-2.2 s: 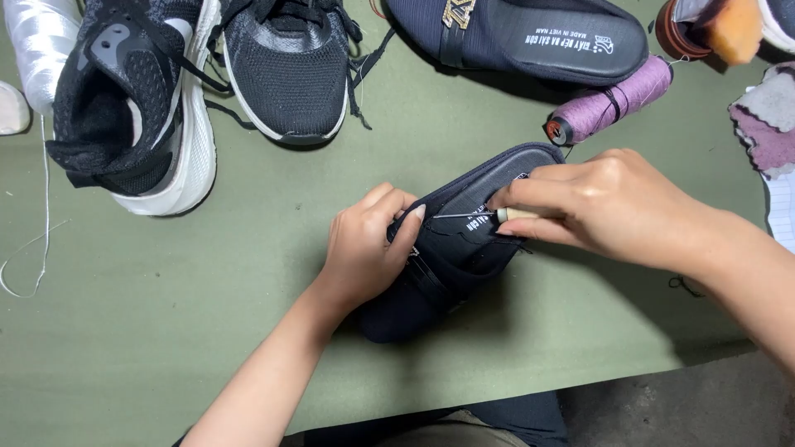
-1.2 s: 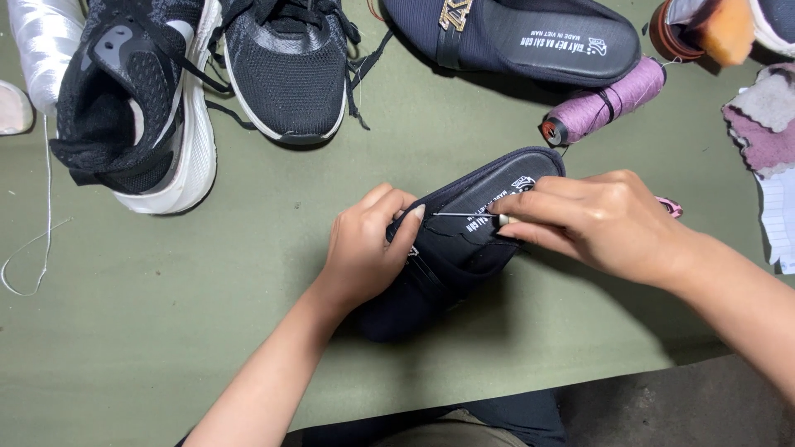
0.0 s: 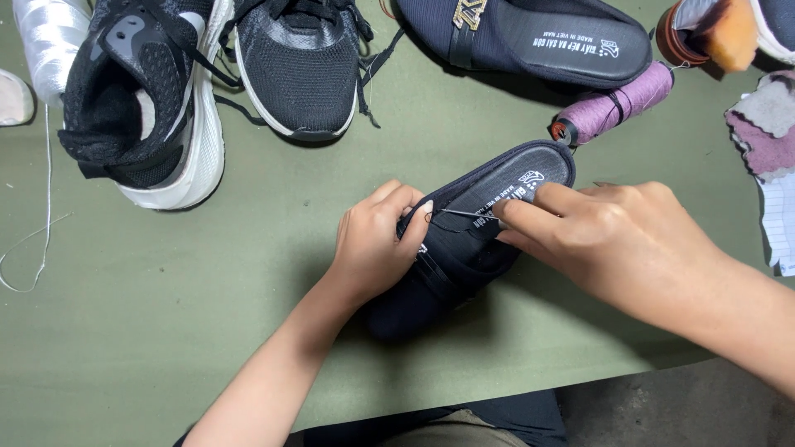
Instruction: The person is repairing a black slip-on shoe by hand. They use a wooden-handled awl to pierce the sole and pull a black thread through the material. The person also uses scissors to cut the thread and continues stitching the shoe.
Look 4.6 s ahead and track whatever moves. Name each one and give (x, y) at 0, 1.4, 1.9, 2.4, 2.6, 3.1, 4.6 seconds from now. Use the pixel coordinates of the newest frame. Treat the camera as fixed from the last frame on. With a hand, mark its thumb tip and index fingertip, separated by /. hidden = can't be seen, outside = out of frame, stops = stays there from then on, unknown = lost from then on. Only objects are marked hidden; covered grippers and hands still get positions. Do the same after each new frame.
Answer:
wooden-handled awl: (499, 220) (507, 237) (506, 235) (500, 236) (500, 240) (505, 238) (507, 238)
black thread: (445, 226) (454, 223) (452, 227) (451, 229) (451, 234) (451, 234) (418, 201)
left hand: (423, 207)/(419, 216) (428, 208)/(425, 213) (427, 208)/(422, 220) (424, 209)/(424, 219) (422, 208)/(423, 219) (422, 206)/(422, 221) (377, 184)/(387, 175)
right hand: (510, 221)/(537, 222) (507, 245)/(500, 230) (511, 250)/(512, 227) (507, 249)/(506, 229) (499, 250)/(502, 231) (501, 248)/(502, 231) (510, 229)/(499, 214)

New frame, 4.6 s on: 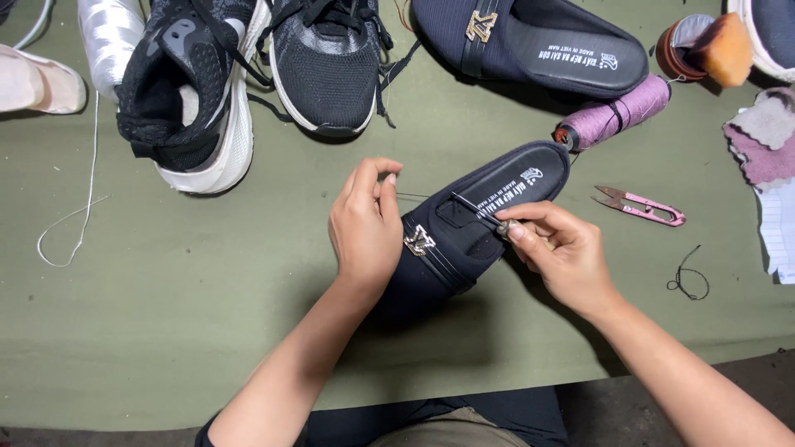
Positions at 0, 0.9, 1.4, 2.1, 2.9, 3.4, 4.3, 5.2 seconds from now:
black slip-on shoe with gold buckle: (465, 232) (486, 240) (479, 240) (475, 247) (483, 255) (484, 263) (474, 254) (491, 262)
wooden-handled awl: (507, 228) (525, 254) (591, 252) (608, 273) stops
black thread: (425, 197) (480, 227) (494, 250) (457, 224) (470, 233) (475, 241) (443, 222) (472, 227)
left hand: (388, 179)/(397, 172) (450, 220)/(442, 220) (438, 224)/(424, 240) (438, 222)/(424, 243) (449, 224)/(431, 247) (453, 230)/(430, 252) (420, 227)/(419, 232) (422, 193)/(428, 202)
right hand: (512, 227)/(501, 213) (524, 260)/(522, 242) (584, 262)/(594, 243) (457, 219)/(467, 213) (482, 225)/(489, 233) (477, 219)/(489, 222) (462, 220)/(469, 216) (512, 225)/(515, 231)

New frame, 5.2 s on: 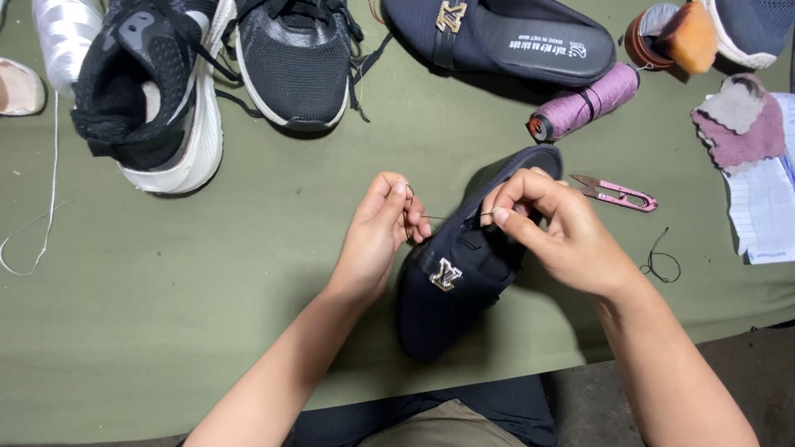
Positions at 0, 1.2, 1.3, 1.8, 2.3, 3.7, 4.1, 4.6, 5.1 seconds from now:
black slip-on shoe with gold buckle: (470, 253) (464, 254) (461, 252) (462, 251) (467, 253) (467, 262) (472, 260) (464, 247) (433, 247)
black thread: (450, 219) (444, 250) (442, 249) (444, 249) (441, 242) hidden (465, 235) (381, 244) (359, 253)
left hand: (400, 187)/(406, 196) (393, 204)/(404, 218) (389, 204)/(401, 216) (394, 205)/(403, 214) (396, 212)/(402, 218) (396, 212)/(404, 217) (397, 225)/(406, 229) (269, 234)/(283, 244) (268, 235)/(227, 207)
right hand: (489, 215)/(492, 221) (465, 252)/(478, 237) (462, 252)/(464, 236) (460, 255)/(466, 235) (458, 233)/(465, 241) (460, 257)/(462, 254) (527, 201)/(527, 214) (583, 203)/(589, 215) (538, 229)/(541, 243)

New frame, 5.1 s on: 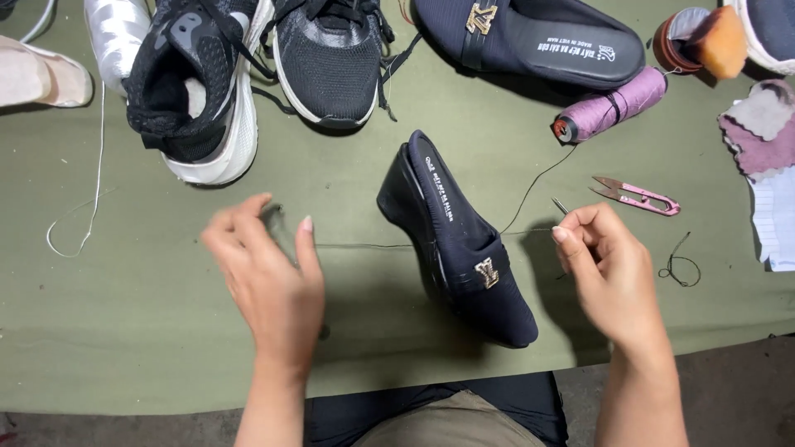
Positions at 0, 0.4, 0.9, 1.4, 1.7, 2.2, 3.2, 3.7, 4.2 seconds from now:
black slip-on shoe with gold buckle: (460, 242) (428, 254) (432, 254) (427, 260) (436, 257) (447, 256) (445, 244) stops
black thread: (385, 246) (328, 228) (359, 220) (365, 227) (369, 230) (380, 228) (370, 237) (317, 245) (307, 263)
left hand: (302, 225)/(266, 197) (374, 260)/(379, 267) (397, 287)/(391, 294) (378, 279)/(388, 279) (388, 275)/(396, 306) (386, 243)/(389, 274) (336, 212)/(342, 232) (200, 208)/(220, 190) (420, 268)/(392, 260)
right hand: (562, 228)/(564, 242) (423, 324)/(425, 323) (482, 278)/(481, 281) (457, 299)/(464, 297) (466, 307)/(473, 308) (436, 322)/(441, 321) (425, 273)/(448, 262) (434, 286)/(442, 277) (438, 294)/(444, 287)

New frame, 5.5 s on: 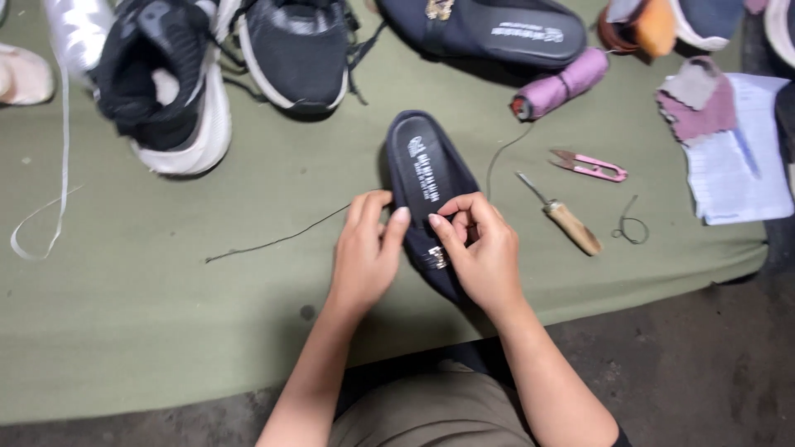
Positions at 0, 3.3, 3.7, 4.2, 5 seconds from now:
large scissors with gray handles: hidden (560, 132) (427, 160) (301, 173) (630, 169)
left hand: (401, 214)/(394, 202) (487, 282)/(475, 235) (458, 258)/(446, 206) (298, 239)/(329, 211) (497, 235)/(490, 189)
right hand: (433, 217)/(444, 216) (584, 191)/(591, 169) (470, 202)/(477, 181) (423, 243)/(423, 210) (630, 207)/(649, 189)

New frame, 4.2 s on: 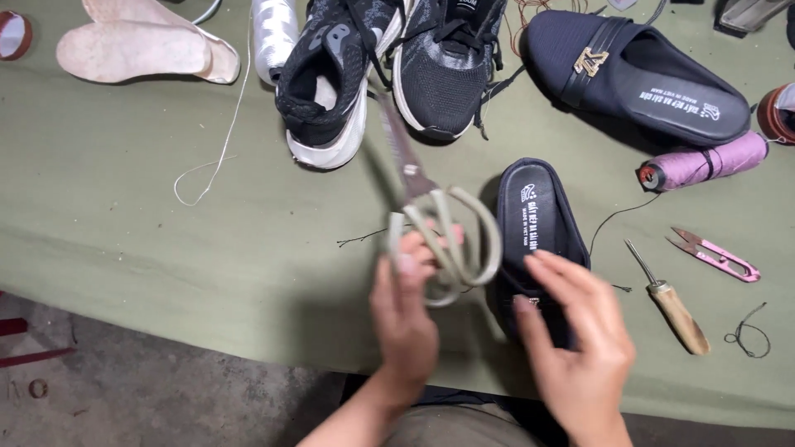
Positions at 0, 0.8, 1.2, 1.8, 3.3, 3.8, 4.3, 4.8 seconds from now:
black thread: (370, 233) (370, 233) (370, 233) (370, 233) (370, 233) (370, 233) (400, 234) (411, 232)
large scissors with gray handles: (425, 199) (783, 281) outside outside hidden hidden hidden hidden
left hand: (408, 260)/(438, 239) (618, 319)/(617, 267) (464, 242)/(470, 219) (429, 233)/(435, 219) (439, 244)/(445, 222) (464, 259)/(473, 242) (484, 271)/(482, 270) (487, 264)/(478, 272)
right hand: (524, 297)/(534, 265) (772, 324)/outside outside outside unknown

